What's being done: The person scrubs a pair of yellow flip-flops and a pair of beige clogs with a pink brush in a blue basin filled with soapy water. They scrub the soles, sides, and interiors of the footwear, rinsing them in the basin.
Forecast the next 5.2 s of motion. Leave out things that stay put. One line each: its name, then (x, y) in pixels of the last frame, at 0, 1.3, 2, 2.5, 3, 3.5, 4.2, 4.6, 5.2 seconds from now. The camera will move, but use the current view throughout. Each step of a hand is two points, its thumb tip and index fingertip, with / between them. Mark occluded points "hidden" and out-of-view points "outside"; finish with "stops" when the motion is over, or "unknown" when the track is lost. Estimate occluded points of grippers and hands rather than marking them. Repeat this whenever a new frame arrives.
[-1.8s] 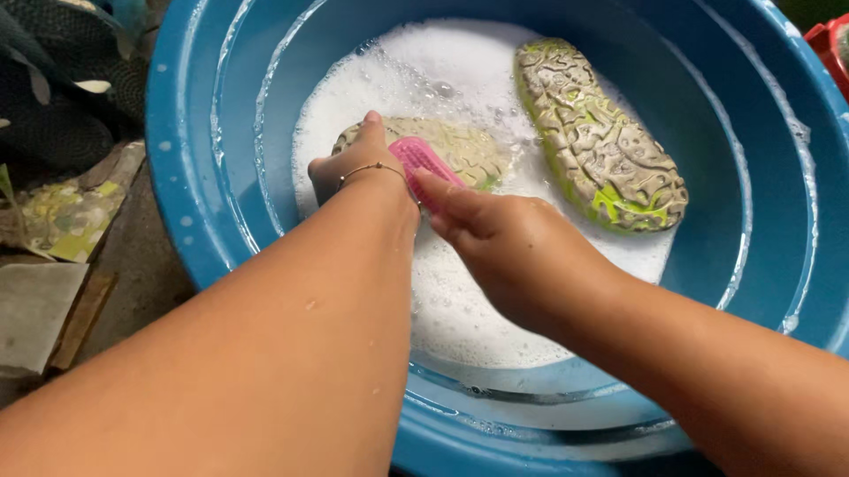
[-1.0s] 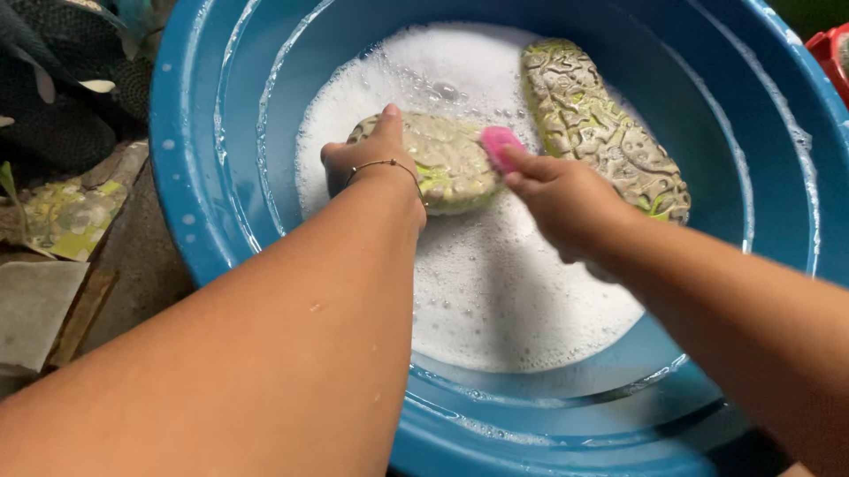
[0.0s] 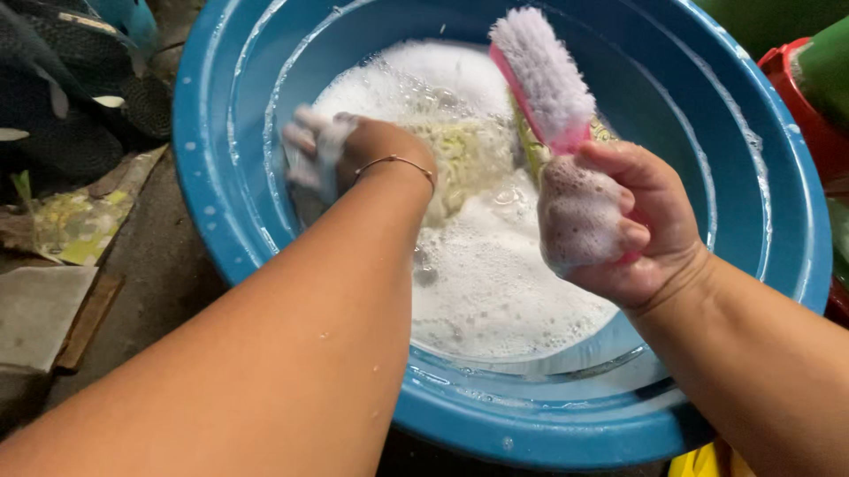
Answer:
pink scrub brush: (548, 99) (518, 178) (445, 165) (449, 159) (444, 154) (415, 154) (433, 135) (426, 111) (437, 118)
beige clog with green sole: (448, 162) (442, 147) (447, 133) (462, 130) (452, 127) (447, 130) (445, 116) (444, 149) (453, 164)
left hand: (402, 107)/(401, 117) (424, 124)/(444, 149) (412, 115)/(403, 171) (413, 110)/(415, 152) (406, 113)/(457, 138) (396, 124)/(433, 118) (379, 111)/(408, 132) (402, 125)/(407, 150) (402, 129)/(402, 161)
right hand: (593, 151)/(570, 153) (538, 197)/(523, 172) (473, 199)/(462, 180) (460, 188)/(448, 152) (448, 196)/(426, 152) (417, 194)/(405, 154) (430, 154)/(424, 115) (443, 140)/(426, 118) (458, 152)/(448, 130)

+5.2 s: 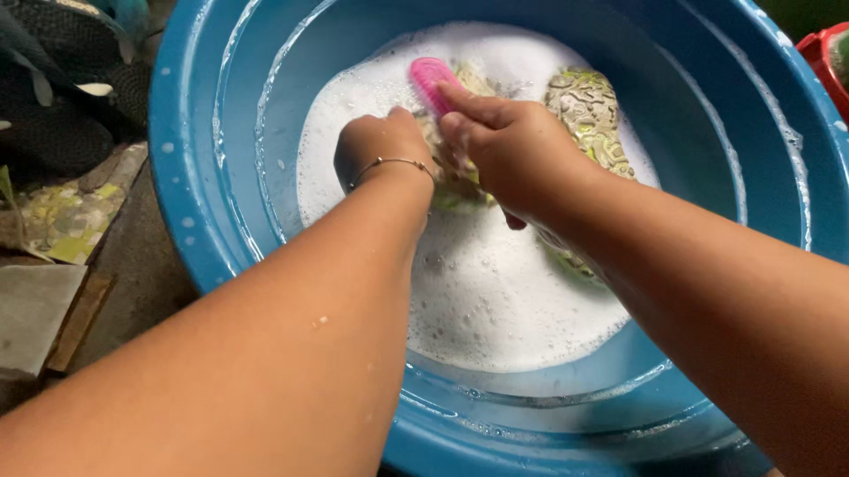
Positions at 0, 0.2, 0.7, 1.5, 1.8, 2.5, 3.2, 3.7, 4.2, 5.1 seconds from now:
pink scrub brush: (439, 90) (507, 145) (488, 110) (606, 196) (531, 234) (444, 150) (572, 120) (544, 103) (565, 127) (605, 220)
beige clog with green sole: (458, 143) (449, 155) (436, 145) (417, 85) stops
beige clog with green sole: (592, 143) (592, 143) (592, 143) (552, 177) (510, 157) (500, 147) (496, 158) (507, 160) (495, 191) (510, 176)
left hand: (400, 103)/(400, 139) (393, 112)/(390, 151) (376, 116)/(372, 150) (487, 203)/(478, 213) (459, 104)/(494, 161) (415, 103)/(477, 159) (516, 113)/(448, 129) (533, 141)/(462, 147) (496, 102)/(494, 171) (509, 130)/(507, 191)
right hand: (463, 129)/(452, 103) (498, 152)/(494, 137) (484, 122)/(466, 126) (551, 193)/(554, 193) (518, 204)/(508, 195) (464, 192)/(451, 154) (563, 127)/(552, 119) (562, 132)/(544, 127) (577, 151)/(566, 136) (589, 197)/(594, 175)

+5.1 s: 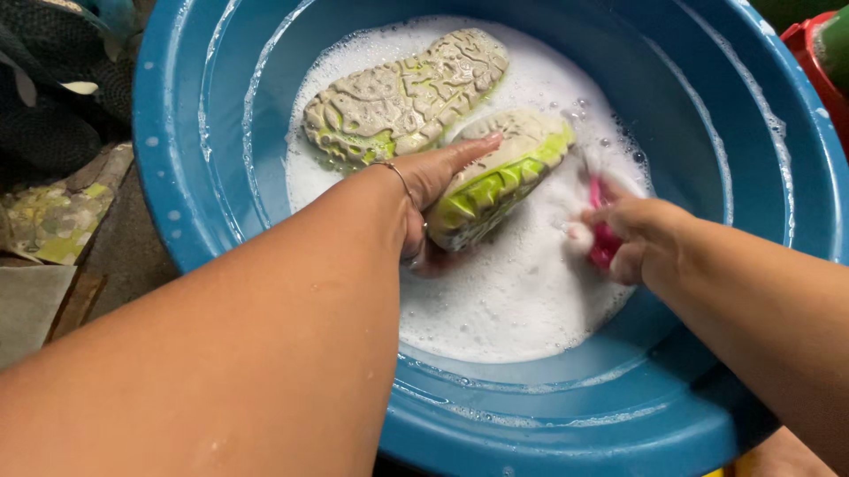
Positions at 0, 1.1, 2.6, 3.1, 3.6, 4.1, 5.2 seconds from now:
pink scrub brush: (601, 225) (520, 164) (467, 113) (550, 129) (580, 128) (570, 136) (552, 85)
beige clog with green sole: (500, 176) (474, 179) (387, 157) (413, 137) (412, 123) (396, 116) (413, 135)
left hand: (503, 137)/(503, 197) (463, 159)/(417, 171) (475, 155)/(485, 153) (491, 153)/(501, 149) (485, 136)/(506, 125) (483, 106)/(494, 119) (422, 51)/(502, 65)
right hand: (584, 203)/(589, 181) (522, 211)/(522, 189) (529, 155)/(519, 140) (540, 151)/(538, 132) (571, 144)/(587, 109) (576, 164)/(566, 136) (545, 121)/(544, 99)

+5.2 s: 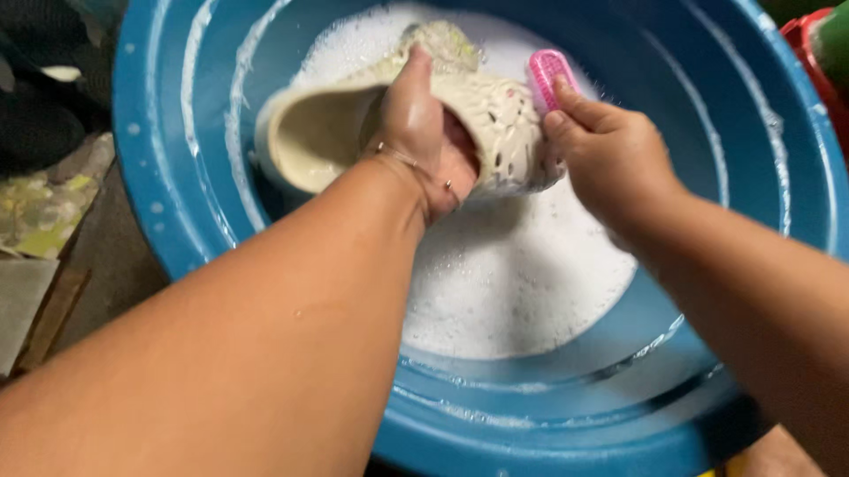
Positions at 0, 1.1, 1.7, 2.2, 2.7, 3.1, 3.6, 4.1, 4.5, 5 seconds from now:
pink scrub brush: (553, 85) (470, 135) (469, 120) (494, 120) (559, 130) (557, 127) (559, 136) (482, 125) (541, 106) (553, 134)
beige clog with green sole: (411, 135) (422, 150) (384, 152) (403, 139) (405, 130) (415, 115) (433, 120) (428, 138) (400, 141) (397, 145)
left hand: (421, 50)/(502, 64) (414, 69)/(493, 83) (467, 149)/(474, 162) (507, 154)/(517, 156) (470, 101)/(488, 115) (508, 116)/(518, 132) (504, 133)/(510, 144) (455, 54)/(493, 71) (482, 76)/(512, 90) (474, 88)/(493, 99)
right hand: (546, 121)/(545, 98) (483, 174)/(463, 146) (499, 172)/(484, 156) (502, 156)/(488, 126) (569, 164)/(556, 137) (576, 167)/(557, 148) (563, 156)/(546, 168) (493, 181)/(500, 118) (526, 157)/(526, 142) (544, 172)/(546, 130)

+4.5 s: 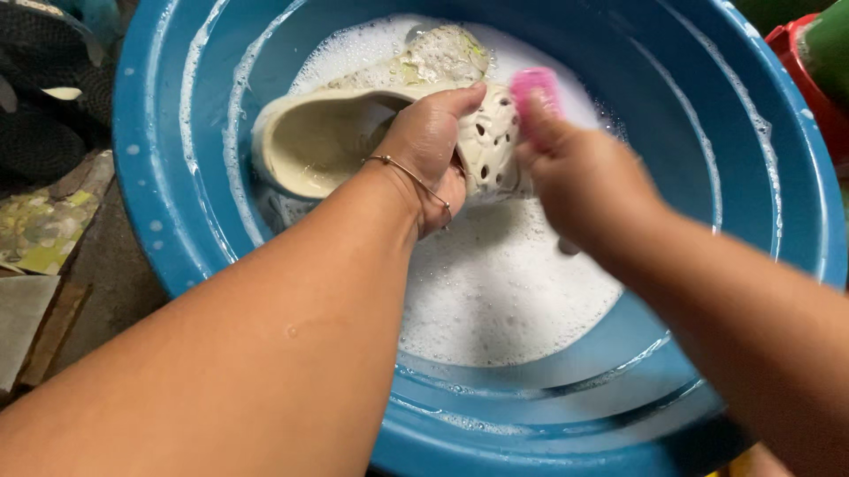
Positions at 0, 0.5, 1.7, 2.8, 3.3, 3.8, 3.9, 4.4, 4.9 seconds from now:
pink scrub brush: (537, 109) (549, 137) (590, 194) (514, 111) (531, 109) (444, 130) (495, 73) (492, 79) (517, 103)
beige clog with green sole: (395, 142) (393, 146) (472, 137) (461, 179) (453, 155) (455, 142) (456, 158) (451, 171) (465, 212)
left hand: (478, 78)/(508, 92) (471, 90)/(490, 101) (444, 81)/(487, 93) (500, 146)/(505, 149) (485, 140)/(488, 142) (409, 69)/(467, 70) (418, 66)/(469, 53) (397, 89)/(431, 71) (457, 123)/(484, 123)
right hand: (522, 160)/(522, 145) (540, 175)/(542, 133) (583, 175)/(575, 157) (527, 140)/(519, 136) (547, 145)/(536, 132) (479, 156)/(467, 137) (500, 116)/(489, 95) (498, 126)/(492, 84) (518, 123)/(510, 104)

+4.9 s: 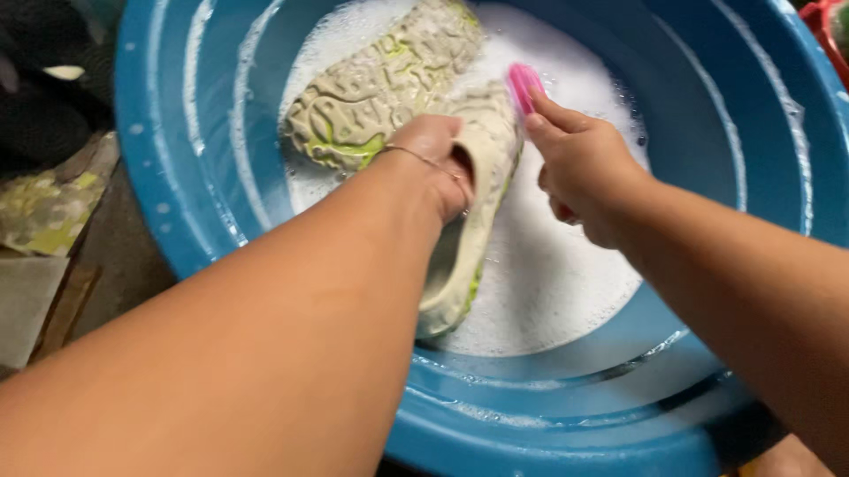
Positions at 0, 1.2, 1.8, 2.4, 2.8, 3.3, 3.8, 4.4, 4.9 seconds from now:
pink scrub brush: (528, 94) hidden (540, 60) (516, 87) (537, 87) (558, 51) (572, 100) (647, 68) (647, 121)
beige clog with green sole: (471, 205) (471, 195) (483, 195) (481, 205) (486, 200) (497, 190) (486, 166) (515, 170) (530, 184)
left hand: (465, 114)/(493, 115) (484, 133)/(446, 74) (490, 136)/(475, 78) (497, 126)/(472, 69) (497, 123)/(475, 66) (500, 127)/(485, 68) (487, 94)/(468, 36) (549, 110)/(498, 62) (564, 146)/(523, 80)
right hand: (529, 114)/(520, 94) (568, 197)/(560, 198) (545, 90)/(533, 81) (511, 131)/(503, 87) (529, 121)/(527, 105) (548, 85)/(540, 72) (580, 106)/(560, 131) (633, 55)/(647, 90) (651, 92)/(634, 166)

